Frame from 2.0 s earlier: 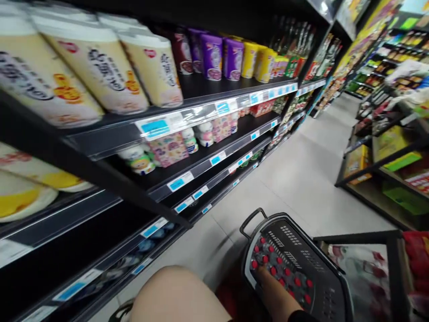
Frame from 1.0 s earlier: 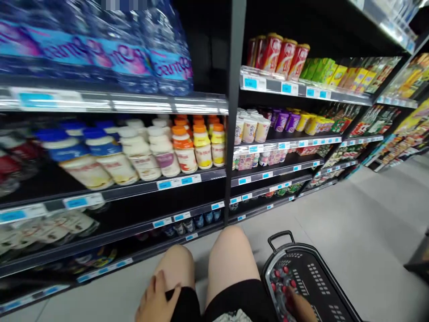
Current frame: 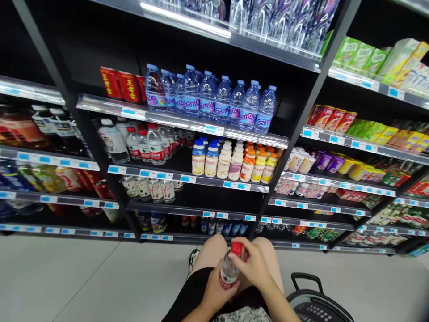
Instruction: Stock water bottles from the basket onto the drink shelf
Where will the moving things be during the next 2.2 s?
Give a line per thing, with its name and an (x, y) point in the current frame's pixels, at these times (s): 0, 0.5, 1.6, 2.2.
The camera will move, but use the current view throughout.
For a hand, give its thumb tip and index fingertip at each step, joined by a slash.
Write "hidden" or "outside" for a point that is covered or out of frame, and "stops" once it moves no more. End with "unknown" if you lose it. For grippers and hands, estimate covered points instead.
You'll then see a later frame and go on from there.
clear water bottle with red cap and label: (231, 266) (229, 255) (238, 260) (249, 271)
left hand: (238, 283)/(235, 264) (236, 274)/(233, 268) (245, 280)/(238, 273) (253, 308)/(242, 265)
right hand: (231, 259)/(231, 245) (233, 263)/(225, 263) (247, 256)/(234, 259) (262, 255)/(239, 259)

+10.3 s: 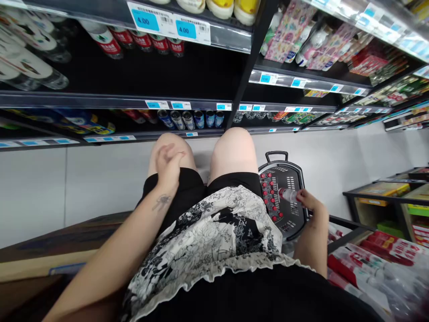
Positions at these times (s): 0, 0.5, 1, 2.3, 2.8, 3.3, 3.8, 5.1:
clear water bottle with red cap and label: (290, 196) (237, 157) (210, 148) (204, 152) (201, 150) (202, 151) (205, 152) (198, 152)
right hand: (297, 196)/(296, 195) (269, 151)/(266, 151) (229, 138)/(209, 137) (215, 135)/(200, 143) (211, 135)/(196, 140) (212, 134)/(198, 140) (214, 135)/(202, 140) (209, 141)/(206, 136)

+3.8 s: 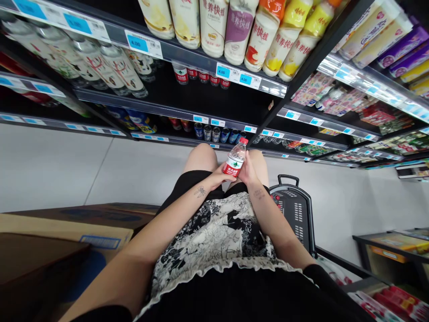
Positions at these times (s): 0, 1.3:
left hand: (236, 180)/(236, 164) (232, 166)/(232, 166)

